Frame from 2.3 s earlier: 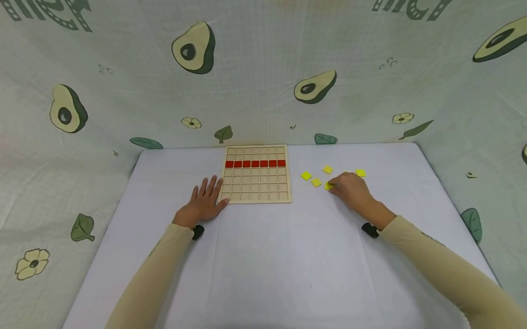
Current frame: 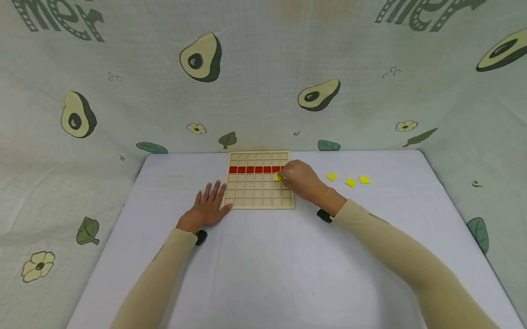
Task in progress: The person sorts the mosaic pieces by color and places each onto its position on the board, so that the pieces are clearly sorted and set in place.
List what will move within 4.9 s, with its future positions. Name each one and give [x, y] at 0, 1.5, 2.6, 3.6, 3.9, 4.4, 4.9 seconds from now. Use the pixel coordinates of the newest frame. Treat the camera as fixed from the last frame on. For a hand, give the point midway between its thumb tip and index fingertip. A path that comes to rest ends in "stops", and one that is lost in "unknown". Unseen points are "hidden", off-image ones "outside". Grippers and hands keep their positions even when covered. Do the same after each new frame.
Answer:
yellow square tile: [278, 177] [234, 175] stops
right hand: [281, 179] [237, 177] [235, 179] [234, 177] [234, 179] [237, 181] [276, 173]

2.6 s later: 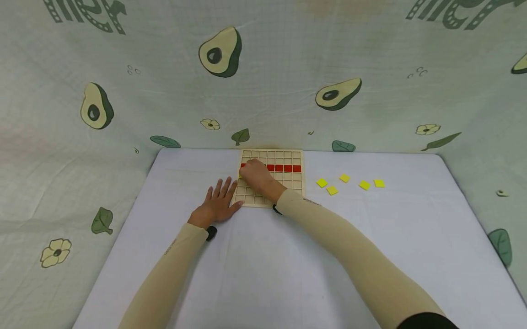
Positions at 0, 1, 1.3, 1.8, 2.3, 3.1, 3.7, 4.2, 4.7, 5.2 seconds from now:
right hand: [247, 176] [245, 174] [245, 176] [248, 179] [289, 172] [337, 189] [338, 193] [336, 194] [335, 196] [335, 199]

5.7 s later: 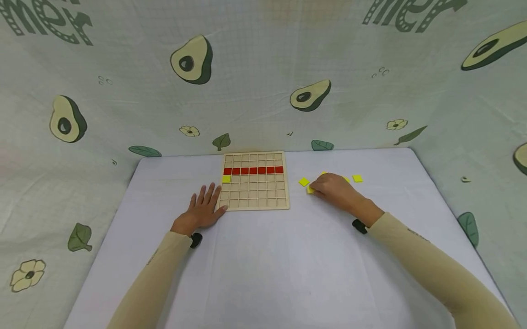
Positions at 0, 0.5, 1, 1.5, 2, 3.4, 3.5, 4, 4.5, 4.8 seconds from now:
yellow square tile: [310, 190] [299, 184] [290, 178] [278, 174] [264, 173] [235, 176] stops
right hand: [315, 192] [304, 185] [293, 179] [281, 176] [268, 175] [239, 178] stops

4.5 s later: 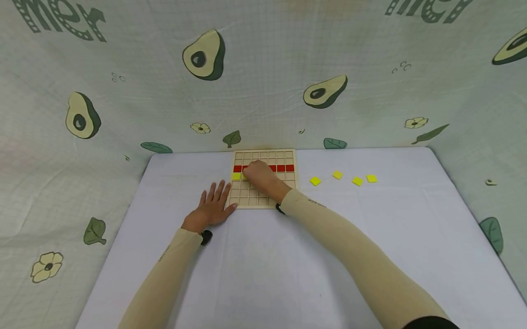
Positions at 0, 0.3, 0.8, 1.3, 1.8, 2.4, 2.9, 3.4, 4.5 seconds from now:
right hand: [251, 178] [251, 178] [252, 181] [267, 175] [311, 175] [324, 184] [320, 184] [320, 185] [321, 189]

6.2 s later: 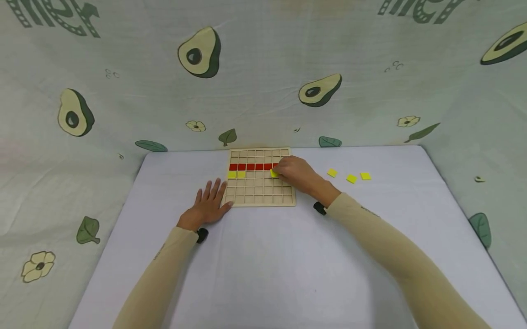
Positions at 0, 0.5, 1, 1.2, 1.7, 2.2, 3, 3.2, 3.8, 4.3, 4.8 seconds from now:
yellow square tile: [273, 174] [263, 174] [255, 173] [253, 173] stops
right hand: [277, 175] [266, 175] [258, 175] [256, 175] [254, 176] [255, 176] [252, 176] [251, 176] [255, 180] [283, 171] [328, 171]

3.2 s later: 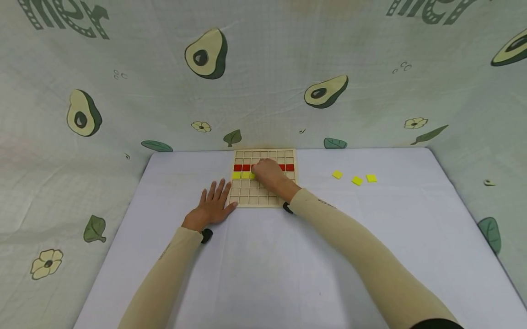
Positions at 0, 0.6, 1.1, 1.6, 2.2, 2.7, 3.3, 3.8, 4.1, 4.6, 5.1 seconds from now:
yellow square tile: [338, 175] [338, 175] [338, 175] [338, 175] [339, 174] [338, 175] [336, 175] [331, 174] [323, 172] [313, 169] [295, 168]
right hand: [256, 177] [260, 181] [288, 172] [333, 173] [344, 176] [340, 177] [339, 178] [335, 176] [327, 172] [315, 169] [299, 169]

